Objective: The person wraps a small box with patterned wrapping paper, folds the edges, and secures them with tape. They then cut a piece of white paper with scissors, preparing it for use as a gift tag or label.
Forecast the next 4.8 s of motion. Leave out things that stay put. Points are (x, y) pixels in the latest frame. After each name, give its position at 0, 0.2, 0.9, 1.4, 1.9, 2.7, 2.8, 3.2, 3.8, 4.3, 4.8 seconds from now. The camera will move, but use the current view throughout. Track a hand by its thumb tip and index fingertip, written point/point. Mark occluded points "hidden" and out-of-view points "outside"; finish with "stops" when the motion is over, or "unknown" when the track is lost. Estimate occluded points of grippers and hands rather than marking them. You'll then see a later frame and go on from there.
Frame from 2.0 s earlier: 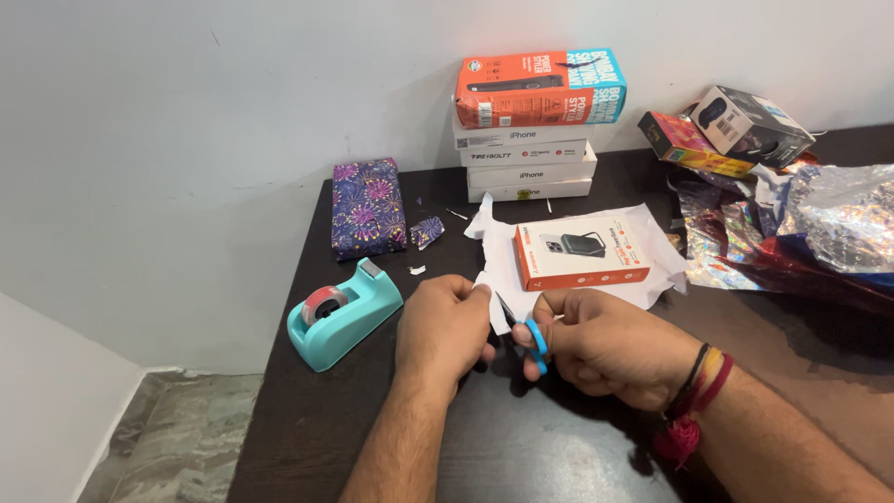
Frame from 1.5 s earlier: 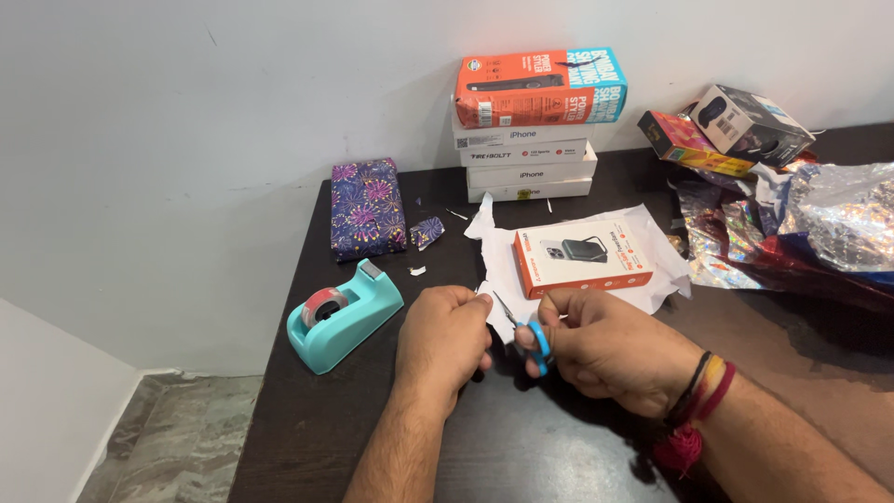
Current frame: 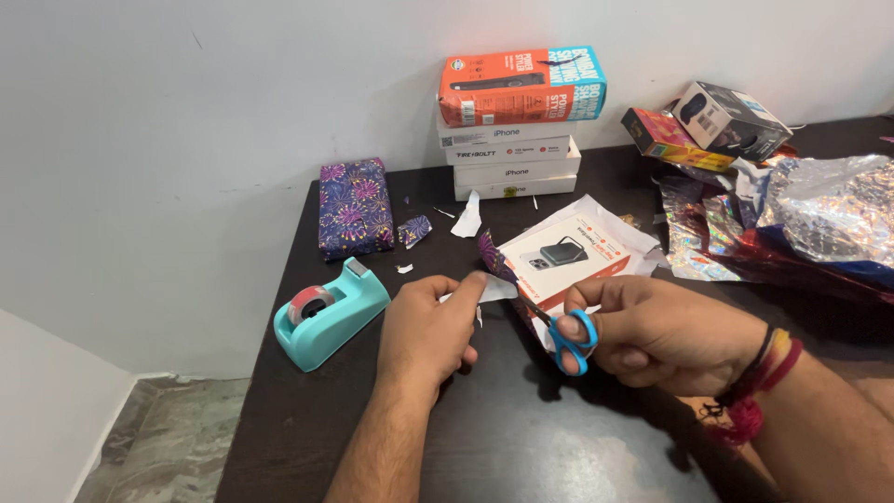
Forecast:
small blue-handled scissors: (563, 334) (546, 354) (564, 331) (561, 336) (552, 337) (553, 341) (553, 340) (588, 330) (680, 237) (698, 240) (672, 277)
white and orange power bank box: (562, 261) (562, 261) (562, 261) (562, 261) (562, 261) (562, 261) (562, 261) (562, 261) (600, 255) (564, 267) (545, 274)
wrapping paper sheet, white side up: (573, 272) (574, 273) (606, 281) (595, 282) (586, 281) (573, 276) (573, 277) (573, 277) (596, 290) (557, 295) (545, 285)
trimmed strip of wrapping paper: (489, 286) (474, 284) (496, 299) (483, 316) (479, 314) (468, 314) (486, 325) (455, 263) (444, 199) stops
left hand: (479, 276)/(476, 317) (501, 268)/(481, 316) (507, 283)/(493, 287) (506, 315)/(498, 320) (503, 313)/(496, 323) (487, 308)/(484, 319) (481, 299)/(485, 315) (459, 268)/(458, 260) (551, 253)/(527, 221) (535, 285)/(522, 233) (563, 325)/(553, 258)
right hand: (566, 326)/(566, 334) (544, 343)/(553, 344) (562, 323)/(564, 346) (559, 319)/(569, 357) (549, 325)/(558, 354) (555, 342)/(550, 353) (555, 341)/(551, 352) (596, 321)/(582, 325) (689, 241)/(667, 227) (696, 237)/(696, 224) (675, 284)/(664, 280)

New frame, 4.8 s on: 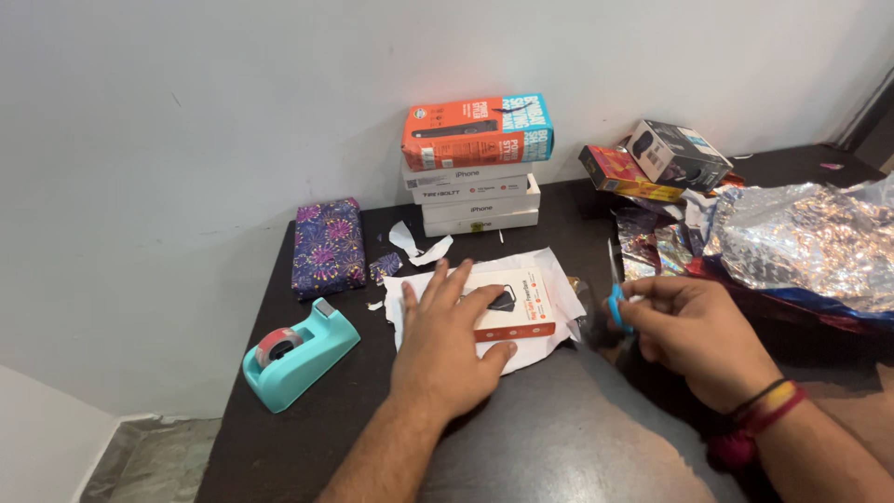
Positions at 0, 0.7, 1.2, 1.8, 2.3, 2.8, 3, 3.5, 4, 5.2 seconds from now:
small blue-handled scissors: (617, 300) (596, 361) (584, 344) (588, 348) (589, 339) (591, 324) (592, 328) (587, 317) (626, 303) (598, 320)
white and orange power bank box: (492, 305) (495, 290) (492, 286) (492, 286) (492, 286) (492, 286) (492, 286) (492, 286) (487, 284) (446, 291)
wrapping paper sheet, white side up: (492, 316) (481, 305) (479, 304) (477, 304) (478, 301) (476, 301) (476, 301) (477, 301) (472, 301) (456, 305)
left hand: (515, 352)/(504, 287) (567, 317)/(565, 300) (571, 316)/(569, 312) (567, 313)/(567, 310) (566, 315)/(566, 307) (565, 312)/(563, 307) (563, 310)/(564, 306) (566, 316)/(565, 308) (554, 315)/(554, 312) (506, 318)/(489, 279)
right hand: (619, 307)/(612, 303) (592, 354)/(597, 393) (577, 324)/(585, 365) (583, 346)/(582, 368) (579, 331)/(592, 360) (584, 317)/(589, 342) (589, 324)/(584, 345) (578, 304)/(597, 340) (618, 298)/(616, 314) (592, 326)/(592, 330)

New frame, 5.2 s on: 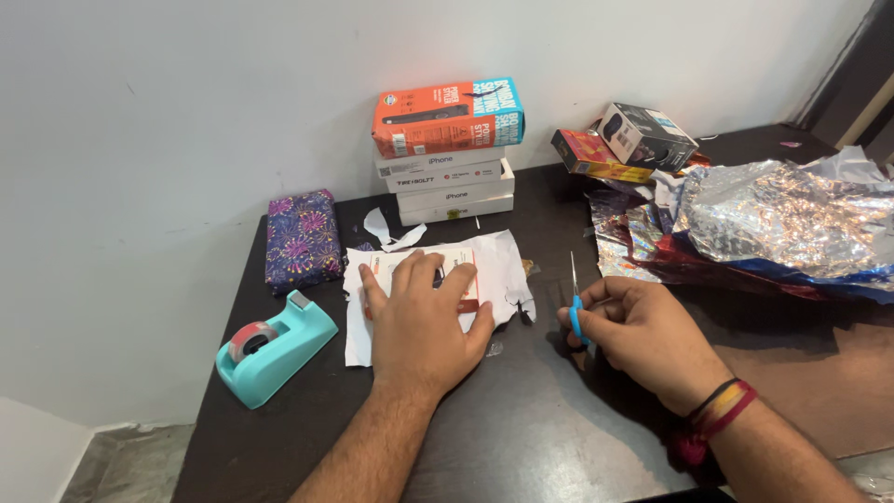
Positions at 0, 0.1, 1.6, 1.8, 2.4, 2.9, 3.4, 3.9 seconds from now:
small blue-handled scissors: (576, 309) (578, 314) (541, 351) (539, 348) (535, 339) (532, 331) (534, 328) (578, 341)
left hand: (485, 309)/(469, 270) (498, 312)/(482, 279) (519, 329)/(516, 324) (518, 329)/(515, 324) (518, 328)/(516, 325) (512, 331)/(513, 330) (514, 333)/(513, 330) (514, 331)/(511, 337)
right hand: (570, 315)/(571, 319) (568, 314)/(566, 321) (531, 344)/(543, 375) (526, 339)/(534, 371) (525, 329)/(534, 361) (521, 325)/(532, 353) (523, 319)/(528, 344) (577, 335)/(576, 356)

